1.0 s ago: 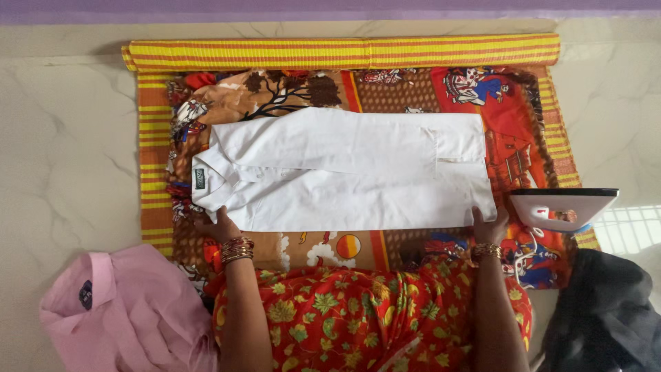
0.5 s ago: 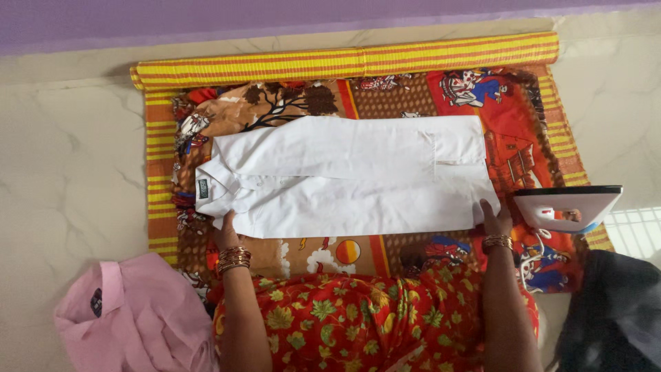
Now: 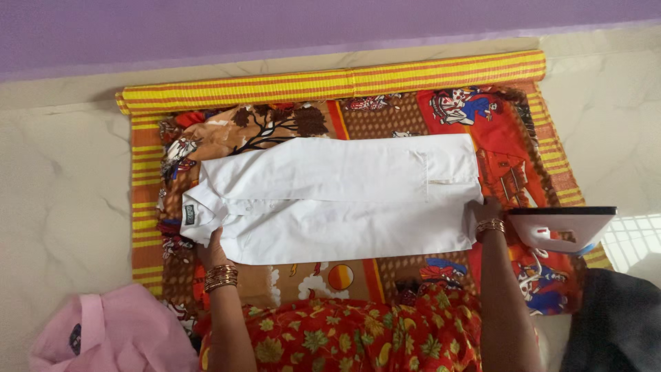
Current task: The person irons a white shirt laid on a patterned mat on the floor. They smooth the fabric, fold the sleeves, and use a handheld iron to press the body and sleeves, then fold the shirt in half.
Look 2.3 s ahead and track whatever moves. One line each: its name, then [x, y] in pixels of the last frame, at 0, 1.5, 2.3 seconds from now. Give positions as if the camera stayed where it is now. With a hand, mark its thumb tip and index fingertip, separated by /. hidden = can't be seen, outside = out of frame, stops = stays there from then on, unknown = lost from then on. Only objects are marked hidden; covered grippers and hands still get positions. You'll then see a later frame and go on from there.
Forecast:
white shirt: [336, 199] [323, 200] [322, 201]
left hand: [221, 228]/[206, 221] [188, 214]/[205, 204] [187, 216]/[206, 201]
right hand: [466, 198]/[476, 202] [453, 211]/[454, 176] [453, 204]/[456, 173]

